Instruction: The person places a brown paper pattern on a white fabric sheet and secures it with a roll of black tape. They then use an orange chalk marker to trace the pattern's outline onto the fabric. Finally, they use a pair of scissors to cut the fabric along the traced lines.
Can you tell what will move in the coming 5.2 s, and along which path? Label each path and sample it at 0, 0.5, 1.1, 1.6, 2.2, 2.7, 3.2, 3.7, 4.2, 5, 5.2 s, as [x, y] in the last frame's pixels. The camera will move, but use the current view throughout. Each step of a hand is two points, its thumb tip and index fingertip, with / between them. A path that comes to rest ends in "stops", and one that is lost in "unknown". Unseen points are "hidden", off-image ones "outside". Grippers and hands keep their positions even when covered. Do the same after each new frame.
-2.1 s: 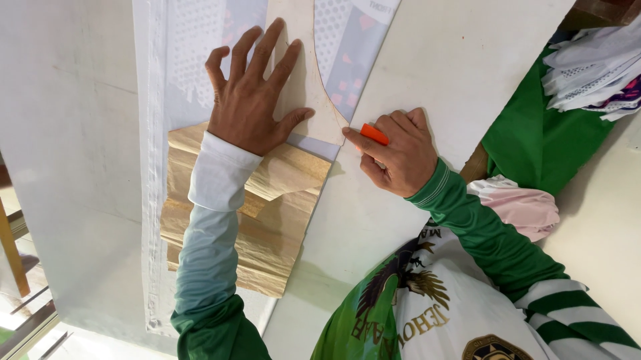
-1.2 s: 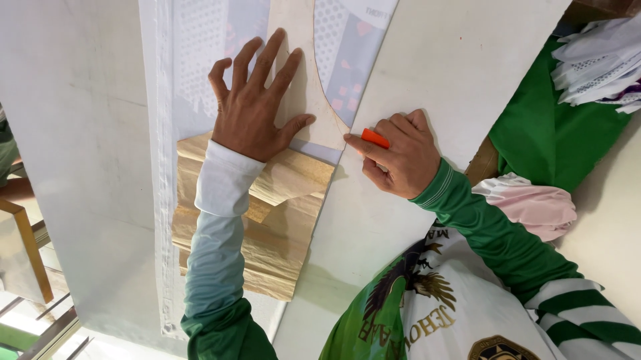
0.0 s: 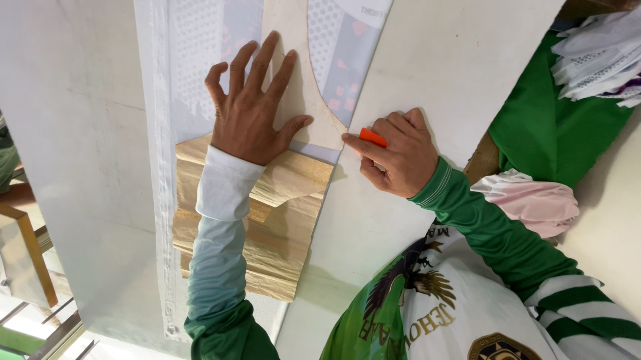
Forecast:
orange tailor's chalk: [373, 137] [373, 137] [368, 137] [329, 13] [321, 12] [319, 24] [320, 42] [323, 60] [322, 79] [346, 119] [357, 131]
cream cardboard curve template: [299, 86] [298, 86] [304, 99] stops
left hand: [315, 114]/[291, 55] [308, 120]/[291, 55] [311, 124]/[290, 51] [310, 120]/[288, 33] [312, 121]/[289, 37] [310, 117]/[289, 36] [304, 112]/[290, 35] [294, 110]/[294, 49] [294, 109]/[292, 53] stops
right hand: [368, 147]/[345, 139] [368, 147]/[345, 140] [378, 138]/[349, 124] [330, 4]/[344, 20] outside/[345, 13] [336, 4]/[354, 23] [327, 21]/[353, 39] [324, 43]/[347, 74] [324, 73]/[328, 59] [341, 116]/[346, 107] [354, 126]/[357, 126]

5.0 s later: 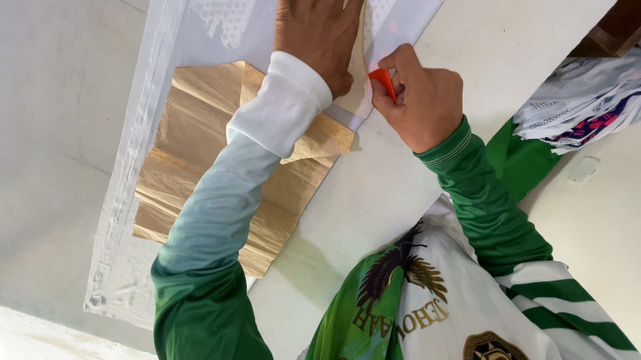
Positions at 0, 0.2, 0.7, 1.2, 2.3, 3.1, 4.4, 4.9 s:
orange tailor's chalk: [383, 84] [389, 100] [431, 148] [464, 148] [479, 200] outside outside hidden
cream cardboard curve template: [359, 60] [359, 60] [359, 52] [360, 26] [453, 177] outside outside hidden
black tailor's scissors: hidden hidden hidden hidden outside outside [624, 86] [429, 188]
left hand: [322, 59]/[349, 2] [322, 59]/[349, 2] [329, 80]/outside [336, 36]/outside [437, 180]/[424, 178] [503, 134]/[487, 128] [503, 174]/[488, 179] [399, 250]/[381, 260]
right hand: [376, 81]/[388, 71] [386, 95]/[393, 93] [442, 134]/[431, 125] [460, 129]/[443, 117] [464, 166]/[460, 154] outside [585, 111]/[573, 67] [447, 213]/[443, 178]

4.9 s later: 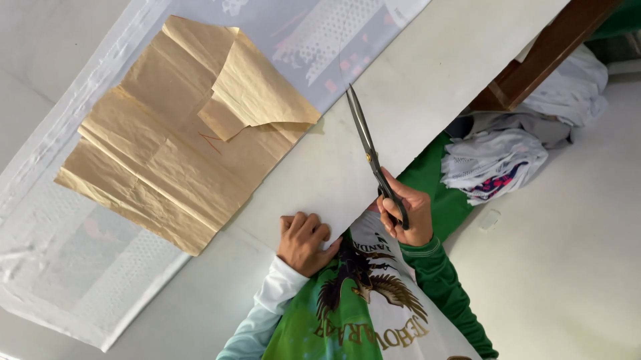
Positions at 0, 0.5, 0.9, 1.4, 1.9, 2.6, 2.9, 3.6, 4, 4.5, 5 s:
black tailor's scissors: [374, 162] [364, 145] [362, 138] [362, 137] [363, 136] [355, 126] [350, 122] [345, 112] [340, 108] [336, 99] [328, 96]
left hand: [339, 235]/[321, 242] [337, 229]/[324, 237] [337, 228]/[325, 236] [337, 227]/[326, 236] [336, 226]/[326, 236] [335, 225]/[326, 235] [335, 226]/[325, 236] [285, 261]/[270, 271] [273, 263]/[261, 274] [259, 267]/[247, 277] [259, 271]/[248, 275]
right hand: [384, 202]/[384, 173] [373, 192]/[379, 163] [367, 190]/[375, 158] [366, 193]/[374, 159] [365, 191]/[373, 157] [355, 181]/[365, 149] [350, 173]/[360, 144] [346, 168]/[358, 136] [334, 163]/[349, 135] [329, 149]/[345, 123] [320, 146]/[337, 121]

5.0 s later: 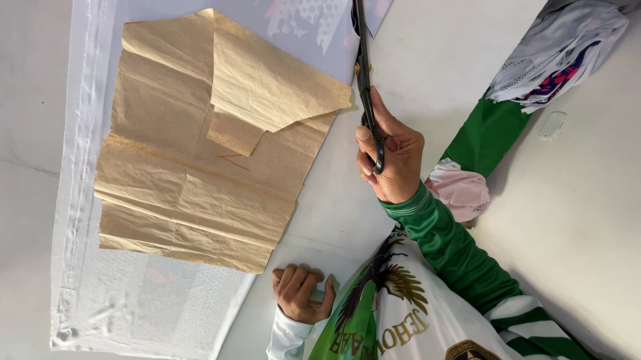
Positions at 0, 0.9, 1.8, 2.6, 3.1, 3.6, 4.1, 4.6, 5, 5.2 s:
black tailor's scissors: [365, 75] [355, 61] [352, 49] [362, 41] [383, 34] [356, 27] [355, 29] [358, 20] [357, 18] [360, 13]
right hand: [360, 131]/[373, 90] [349, 112]/[363, 74] [345, 95]/[360, 56] [364, 80]/[367, 44] [384, 67]/[380, 33] [348, 66]/[359, 27] [348, 67]/[359, 30] [351, 52]/[360, 16] [351, 49]/[361, 15] [354, 37]/[361, 5]

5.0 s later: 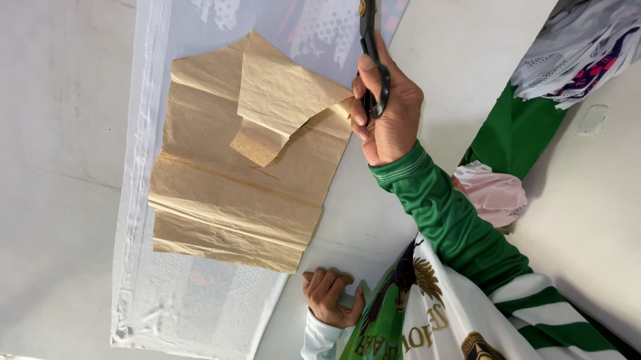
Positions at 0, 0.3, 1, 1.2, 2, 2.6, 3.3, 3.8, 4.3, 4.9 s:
black tailor's scissors: [368, 35] [370, 31] [375, 32] [373, 32] [477, 75] outside outside outside outside outside
left hand: [361, 285]/[352, 286] [361, 286]/[352, 286] [361, 287]/[352, 287] [362, 288]/[353, 287] [370, 274]/[360, 282] [407, 39]/[414, 9] outside outside outside outside
right hand: [363, 63]/[372, 32] [365, 53]/[371, 23] [367, 44]/[374, 12] [366, 45]/[375, 14] [487, 133]/[488, 85] outside outside outside outside outside

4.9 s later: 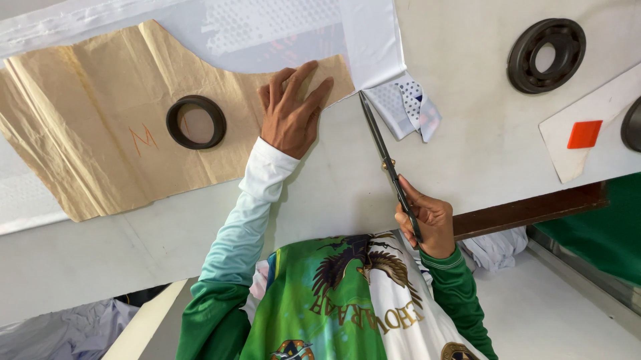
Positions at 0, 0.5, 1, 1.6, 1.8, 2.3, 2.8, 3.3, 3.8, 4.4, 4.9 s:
black tailor's scissors: [390, 168] [387, 164] [383, 156] [382, 151] [382, 150] [382, 141] [382, 137] [379, 135] [376, 124] [386, 136] [447, 118]
white patterned fabric offcut: [404, 106] [404, 106] [404, 106] [404, 106] [404, 106] [404, 106] [404, 106] [404, 106] [404, 106] [404, 106] [436, 36]
right hand: [400, 216]/[401, 177] [401, 214]/[400, 176] [393, 203]/[395, 167] [390, 200]/[394, 164] [391, 201]/[395, 165] [390, 191]/[394, 155] [389, 187]/[392, 151] [386, 188]/[392, 150] [383, 179]/[389, 140] [400, 182]/[399, 149] [459, 177]/[464, 136]

